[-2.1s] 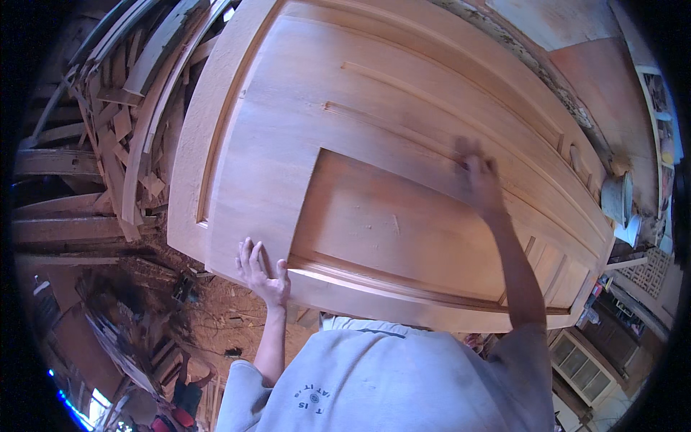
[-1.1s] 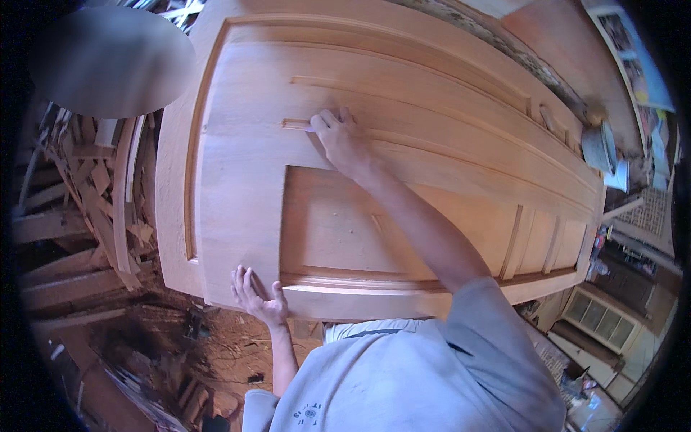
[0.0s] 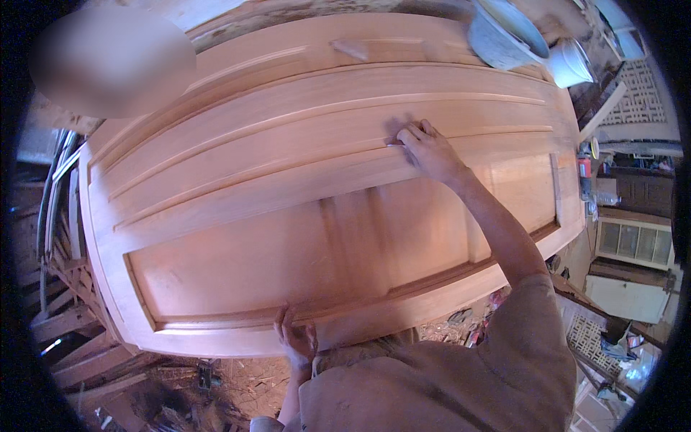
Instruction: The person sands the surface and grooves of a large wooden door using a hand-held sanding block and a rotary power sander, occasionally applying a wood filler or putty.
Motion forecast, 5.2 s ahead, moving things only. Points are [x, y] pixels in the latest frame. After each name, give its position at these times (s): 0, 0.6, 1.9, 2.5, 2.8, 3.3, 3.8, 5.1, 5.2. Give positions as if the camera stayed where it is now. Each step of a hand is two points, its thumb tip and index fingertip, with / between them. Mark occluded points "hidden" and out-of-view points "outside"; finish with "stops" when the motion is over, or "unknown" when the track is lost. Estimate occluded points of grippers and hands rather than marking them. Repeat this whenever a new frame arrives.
folded sandpaper disc: [396, 139] [511, 130] [454, 134] [238, 170] [159, 201] [125, 221] [121, 221] [441, 135] [462, 135]
left hand: [310, 322]/[289, 309] [324, 324]/[304, 316] [357, 326]/[327, 312] [216, 334]/[206, 327] [197, 330]/[183, 323] [201, 332]/[186, 324] [195, 334]/[186, 324] [330, 320]/[318, 314] [329, 319]/[315, 314]
right hand: [408, 151]/[402, 140] [517, 140]/[515, 129] [463, 143]/[455, 134] [251, 176]/[239, 172] [164, 203]/[160, 200] [132, 217]/[128, 215] [124, 221]/[126, 218] [450, 145]/[444, 133] [470, 144]/[466, 132]

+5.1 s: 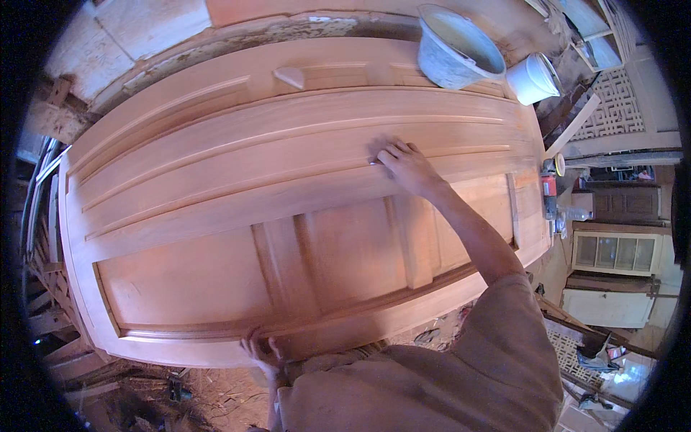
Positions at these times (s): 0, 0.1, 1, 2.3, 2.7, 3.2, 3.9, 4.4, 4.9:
folded sandpaper disc: [377, 160] [402, 159] [522, 151] [512, 148] [505, 157] [495, 155] [500, 153] [480, 156] [460, 160]
left hand: [269, 339]/[259, 332] [267, 338]/[257, 332] [263, 338]/[251, 337] [257, 331]/[251, 329] [257, 320]/[249, 317] [258, 341]/[251, 336] [262, 343]/[254, 339] [262, 341]/[251, 337] [265, 335]/[252, 330]
right hand: [387, 169]/[381, 158] [411, 167]/[406, 155] [519, 153]/[518, 148] [512, 151]/[512, 146] [507, 160]/[508, 163] [500, 147]/[497, 150] [505, 144]/[501, 153] [484, 147]/[478, 150] [468, 152]/[463, 158]

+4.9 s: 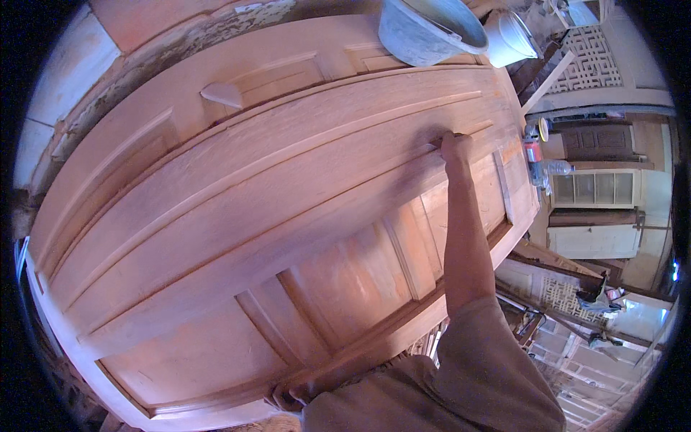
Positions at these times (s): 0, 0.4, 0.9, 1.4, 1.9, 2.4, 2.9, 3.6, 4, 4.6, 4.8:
folded sandpaper disc: [438, 143] [455, 134] [481, 125] [453, 131] [376, 159] [325, 310] [341, 411] [421, 364] [505, 274] [489, 127] [474, 118]
left hand: [283, 379]/[268, 378] [283, 377]/[266, 376] [287, 377]/[267, 376] [287, 383]/[265, 383] [293, 385]/[267, 382] [298, 380]/[268, 378] [334, 420]/[329, 412] [418, 378]/[415, 369] [434, 333]/[425, 322] [399, 227]/[370, 232] [399, 227]/[370, 232]
right hand: [446, 132]/[441, 139] [461, 124]/[456, 128] [485, 116]/[480, 118] [460, 122]/[456, 128] [395, 146]/[395, 154] [313, 319]/[313, 300] [355, 420]/[349, 409] [419, 365]/[413, 352] [503, 277]/[499, 266] [492, 128]/[491, 124] [479, 120]/[478, 115]

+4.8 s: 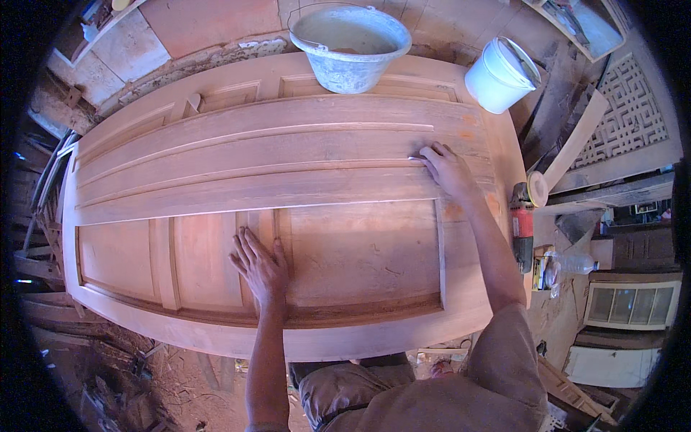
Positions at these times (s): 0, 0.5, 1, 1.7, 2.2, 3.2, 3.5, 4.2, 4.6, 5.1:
folded sandpaper disc: [419, 159] [421, 160] [418, 160] [375, 157] [413, 155] [342, 158] [341, 159] [309, 165] [208, 175] [184, 179]
left hand: [275, 243]/[243, 231] [276, 243]/[244, 232] [278, 243]/[245, 232] [278, 243]/[245, 232] [276, 240]/[242, 229] [280, 245]/[246, 233] [282, 245]/[249, 233] [282, 245]/[248, 232] [297, 253]/[265, 233] [187, 256]/[168, 235]
right hand: [427, 162]/[425, 156] [423, 165]/[420, 157] [422, 163]/[416, 156] [385, 161]/[377, 154] [418, 160]/[412, 152] [349, 160]/[343, 155] [349, 163]/[342, 157] [314, 165]/[308, 161] [222, 172]/[212, 169] [191, 182]/[188, 176]

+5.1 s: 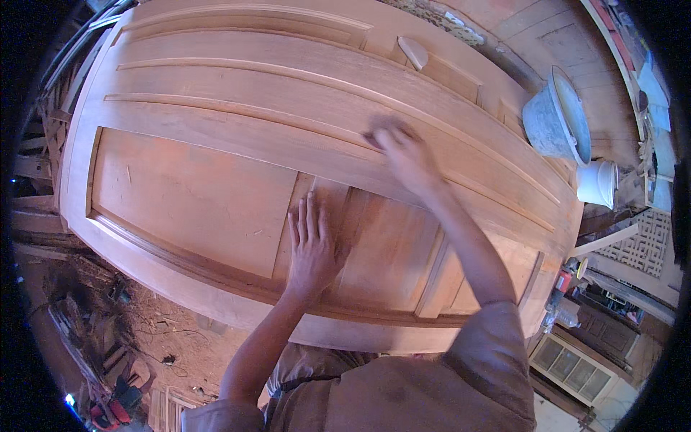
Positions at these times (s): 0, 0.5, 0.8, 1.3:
folded sandpaper disc: [374, 138] [436, 163] [301, 121] [329, 122]
right hand: [388, 150]/[383, 139] [442, 171]/[435, 161] [322, 128]/[314, 119] [342, 130]/[331, 119]

